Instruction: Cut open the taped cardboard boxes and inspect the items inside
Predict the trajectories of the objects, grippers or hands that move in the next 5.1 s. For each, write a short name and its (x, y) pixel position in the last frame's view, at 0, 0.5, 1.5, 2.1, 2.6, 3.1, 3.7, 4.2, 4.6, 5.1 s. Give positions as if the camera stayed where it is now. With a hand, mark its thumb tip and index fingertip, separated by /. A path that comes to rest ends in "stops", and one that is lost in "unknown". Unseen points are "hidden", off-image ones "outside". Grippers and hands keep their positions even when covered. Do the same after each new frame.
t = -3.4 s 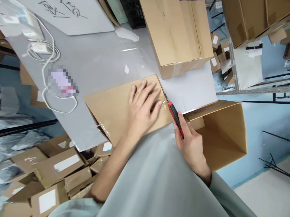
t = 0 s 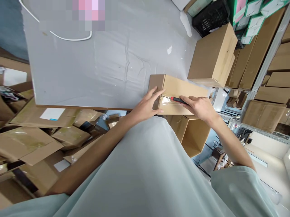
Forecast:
long brown cardboard box: (179, 95) (179, 95) (184, 96) (182, 96) (179, 97) (179, 97) (179, 97) (166, 94) (176, 94) (192, 104)
red and black utility knife: (178, 100) (175, 98) (185, 100) (187, 100) (196, 101) (203, 103) (209, 104) (209, 105) (207, 104) (213, 109)
left hand: (163, 111)/(164, 89) (162, 109)/(163, 88) (162, 109)/(158, 88) (170, 103)/(161, 83) (172, 102)/(159, 82) (177, 103)/(162, 83) (181, 103)/(163, 82) (162, 98)/(141, 74) (145, 100)/(126, 76) (167, 102)/(163, 78)
right hand: (181, 103)/(180, 99) (181, 101)/(179, 97) (195, 104)/(188, 99) (202, 104)/(189, 98) (207, 105)/(196, 100) (209, 105)/(203, 101) (212, 106)/(209, 103) (208, 106)/(205, 108) (203, 105)/(198, 107) (211, 108)/(209, 109)

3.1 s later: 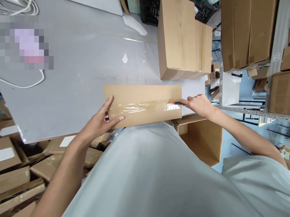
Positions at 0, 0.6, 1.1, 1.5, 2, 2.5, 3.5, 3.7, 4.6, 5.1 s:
long brown cardboard box: (143, 105) (142, 106) (127, 105) (130, 103) (153, 109) (153, 110) (148, 110) stops
red and black utility knife: (179, 103) (193, 101) (198, 102) (176, 105) (185, 109) (186, 111) (110, 142) (110, 141) (106, 139) (106, 138)
left hand: (125, 116)/(112, 96) (128, 115)/(111, 95) (92, 118)/(78, 95) (90, 122)/(79, 101) (121, 117)/(109, 91) (120, 122)/(107, 89) (119, 121)/(108, 88) stops
right hand: (186, 104)/(180, 101) (197, 103)/(194, 100) (194, 104)/(196, 107) (164, 109)/(169, 112) (179, 110)/(184, 110) (180, 112)/(184, 113) (111, 154)/(110, 132) (113, 156)/(110, 132) (108, 158)/(108, 132) (109, 158)/(108, 132)

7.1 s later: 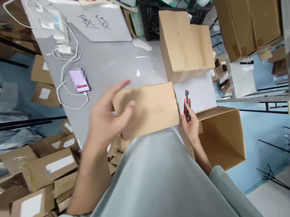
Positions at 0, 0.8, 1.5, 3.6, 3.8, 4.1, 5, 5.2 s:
long brown cardboard box: (146, 110) (146, 110) (146, 110) (150, 106) (147, 104) (144, 103) (142, 103) (142, 106)
red and black utility knife: (187, 107) (192, 110) (181, 106) hidden hidden hidden (188, 108) (188, 108)
left hand: (136, 105)/(131, 83) (176, 108)/(176, 96) (166, 108)/(173, 91) unknown
right hand: (182, 112)/(185, 103) (189, 119)/(191, 103) (182, 120)/(176, 103) (178, 98)/(180, 95) (174, 101)/(177, 95) (173, 96)/(173, 87) (166, 67)/(160, 65) (158, 90)/(155, 89)

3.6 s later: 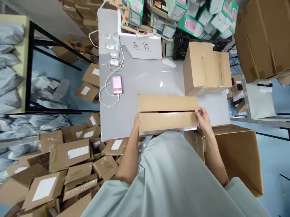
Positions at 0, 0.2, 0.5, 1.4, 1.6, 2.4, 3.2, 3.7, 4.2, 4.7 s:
green and pink product box: hidden hidden hidden hidden hidden (189, 111) (189, 108) (183, 108) (147, 120) (152, 129)
right hand: (195, 110)/(196, 107) (191, 112)/(193, 107) (190, 107)/(191, 99) (188, 83)/(183, 80) (179, 100)/(176, 99) (196, 111)/(190, 112) (195, 108)/(190, 110) (196, 109)/(191, 110) (196, 123)/(196, 99) (168, 122)/(167, 98)

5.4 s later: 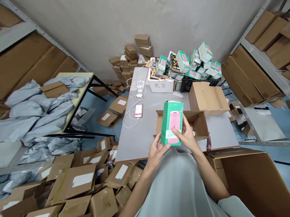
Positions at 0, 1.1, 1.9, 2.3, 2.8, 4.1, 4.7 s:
left hand: (170, 142)/(166, 129) (174, 138)/(164, 127) (173, 137)/(162, 126) (167, 141)/(164, 130) (169, 141)/(158, 129) (172, 138)/(165, 127) (176, 138)/(167, 130)

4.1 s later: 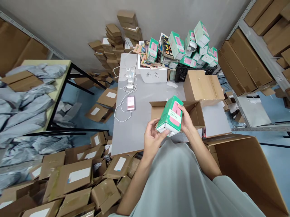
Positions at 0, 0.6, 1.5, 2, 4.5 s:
green and pink product box: (170, 116) (172, 117) (177, 117) (176, 119) (178, 127)
left hand: (168, 129)/(159, 119) (171, 129)/(162, 121) (173, 135)/(166, 122) (170, 131)/(166, 122) (167, 141)/(168, 138)
right hand: (178, 104)/(177, 107) (180, 106)/(180, 107) (185, 105)/(185, 105) (183, 107)/(184, 108) unknown

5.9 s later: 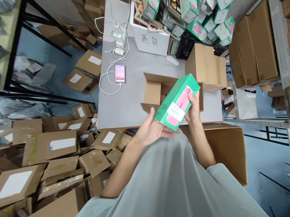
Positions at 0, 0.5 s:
left hand: (153, 106)/(175, 113) (174, 120)/(167, 102)
right hand: (190, 91)/(188, 88) (179, 96)/(184, 75)

